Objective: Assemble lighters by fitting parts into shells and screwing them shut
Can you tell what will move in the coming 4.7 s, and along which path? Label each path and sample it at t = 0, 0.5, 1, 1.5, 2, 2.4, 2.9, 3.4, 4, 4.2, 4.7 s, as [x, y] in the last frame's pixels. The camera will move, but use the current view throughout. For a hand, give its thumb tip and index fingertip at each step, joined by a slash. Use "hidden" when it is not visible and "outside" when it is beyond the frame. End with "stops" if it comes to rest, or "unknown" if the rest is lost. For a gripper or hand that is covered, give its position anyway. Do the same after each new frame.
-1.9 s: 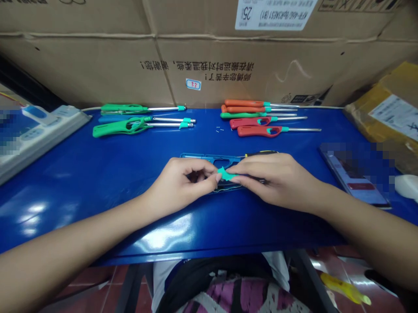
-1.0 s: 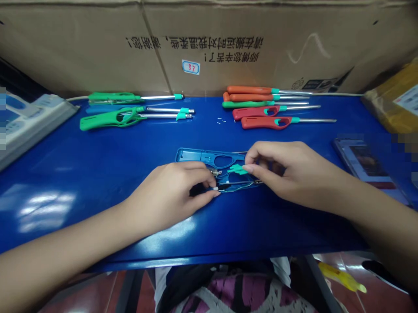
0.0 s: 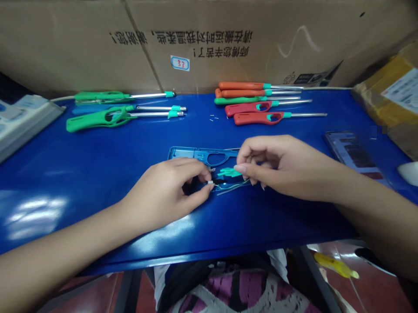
teal plastic trigger: [229, 173] [231, 159] [235, 177] [232, 180] [231, 179] [231, 177] stops
left hand: [208, 186]/[209, 185] [212, 186]/[212, 186] [212, 184]/[211, 183] [214, 183]/[211, 181] [216, 185]/[214, 182] [215, 185]/[216, 180] [213, 184]/[215, 178] [213, 183]/[217, 176] [213, 185]/[214, 178] [211, 184]/[211, 180] [211, 186]/[214, 177]
right hand: [237, 170]/[244, 175] [237, 164]/[245, 165] [249, 181]/[255, 185] [247, 183]/[252, 188] [246, 182]/[247, 187] [245, 179]/[247, 187] [244, 182]/[245, 184] [245, 182]/[245, 186] [246, 182]/[246, 186] [244, 183]/[244, 187] [239, 180]/[239, 186]

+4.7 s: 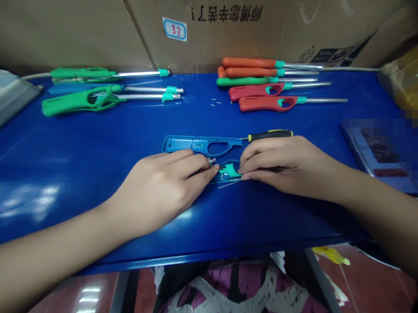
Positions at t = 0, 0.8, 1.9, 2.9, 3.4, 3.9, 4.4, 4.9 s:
blue lighter shell with metal nozzle: [223, 176] [225, 178] [229, 179] [231, 174] stops
left hand: [211, 182]/[215, 171] [212, 187]/[220, 172] [208, 188]/[229, 172] [207, 188]/[223, 169] [206, 188]/[223, 169] stops
right hand: [244, 175]/[244, 182] [249, 180]/[252, 189] [243, 172]/[246, 173] [257, 173]/[253, 176] [263, 175]/[263, 169] [263, 171]/[260, 181] [259, 171]/[261, 178] [252, 169]/[255, 172]

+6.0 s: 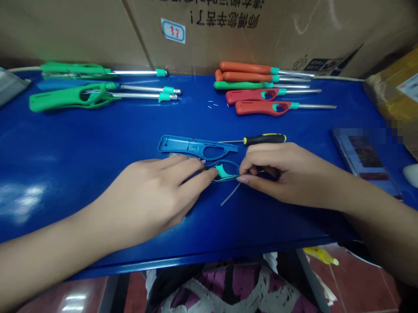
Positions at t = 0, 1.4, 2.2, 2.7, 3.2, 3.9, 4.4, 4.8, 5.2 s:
blue lighter shell with metal nozzle: [224, 175] [225, 170] [215, 172] [211, 175] [214, 172] stops
clear lighter gas tank: [178, 156] [178, 156] [184, 160] [187, 161] [186, 159] [204, 172] [207, 171] [206, 169] [205, 174]
left hand: [201, 189]/[213, 175] [193, 189]/[217, 175] [196, 180]/[207, 168] [182, 160]/[188, 160] [178, 161]/[184, 157] [204, 175]/[212, 179] [207, 177]/[212, 184] [203, 173]/[209, 184] [208, 178]/[215, 181]
right hand: [244, 178]/[247, 181] [246, 183]/[240, 183] [245, 179]/[241, 178] [253, 171]/[247, 168] [255, 167]/[252, 166] [239, 187]/[229, 180] [240, 184]/[229, 182] [238, 180]/[235, 182] [239, 174]/[233, 176]

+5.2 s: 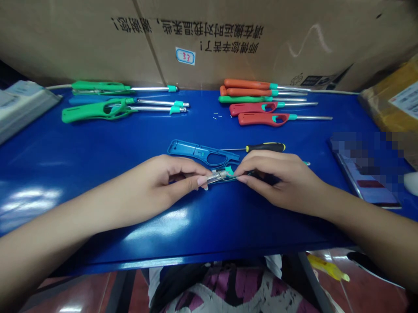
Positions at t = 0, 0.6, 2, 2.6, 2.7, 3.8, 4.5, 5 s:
left hand: [215, 182]/[220, 185] [215, 183]/[221, 185] [211, 181]/[212, 193] [212, 184]/[210, 196] [212, 184]/[210, 196] [215, 185]/[208, 199] [214, 185]/[213, 197] [214, 184]/[210, 200]
right hand: [241, 178]/[236, 180] [241, 182]/[234, 185] [242, 184]/[237, 185] [240, 184]/[236, 186] [240, 183]/[236, 186] [239, 185]/[236, 189] [238, 187]/[235, 192] [238, 188]/[236, 193]

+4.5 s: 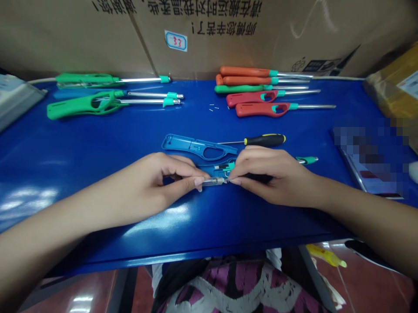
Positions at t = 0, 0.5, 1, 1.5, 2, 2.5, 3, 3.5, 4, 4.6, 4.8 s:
clear lighter gas tank: [210, 182] [211, 182] [211, 182] [211, 183] [212, 179] [213, 176] [215, 173] [218, 173] [219, 174] [215, 171] [212, 172]
left hand: [210, 181]/[211, 193] [211, 180]/[207, 196] [211, 182]/[208, 198] [211, 183]/[209, 197] [210, 179]/[212, 192] [210, 174]/[208, 190] [212, 174]/[216, 182] [208, 180]/[224, 171] [210, 182]/[224, 174] [209, 178]/[222, 168] [210, 179]/[221, 171]
right hand: [236, 182]/[233, 187] [236, 183]/[234, 188] [235, 183]/[233, 188] [235, 183]/[232, 188] [237, 179]/[235, 181] [235, 172]/[234, 176] [236, 171]/[237, 174] [239, 174]/[238, 180] [236, 173]/[238, 180] [237, 171]/[239, 176] [238, 168]/[240, 174]

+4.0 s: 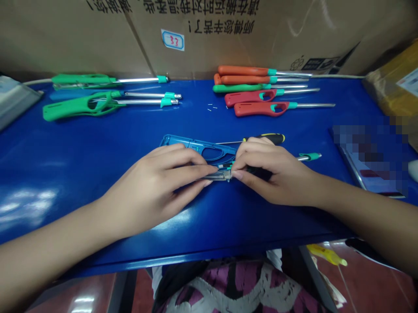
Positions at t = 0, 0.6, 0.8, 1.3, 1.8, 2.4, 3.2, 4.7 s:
teal plastic trigger: [228, 167] [228, 167] [228, 167] [228, 167] [228, 167] [228, 167] [219, 165] [219, 167]
blue lighter shell with metal nozzle: [220, 172] [220, 172] [220, 172] [228, 170] [221, 168] [213, 173] [221, 169] [210, 172]
clear lighter gas tank: [217, 175] [213, 172] [210, 174] [208, 174] [206, 173] [192, 173] hidden [185, 176]
left hand: [208, 184]/[222, 175] [207, 180]/[220, 169] [209, 180]/[220, 172] [208, 178]/[217, 171] [203, 174]/[210, 172] [186, 174]/[194, 172] [200, 179]/[220, 169] [166, 136]/[174, 147]
right hand: [235, 174]/[237, 180] [236, 172]/[238, 177] [237, 169]/[239, 175] [245, 158]/[240, 159] [237, 187]/[216, 172] [241, 178]/[222, 155] [246, 167]/[248, 171] [241, 163]/[239, 163]

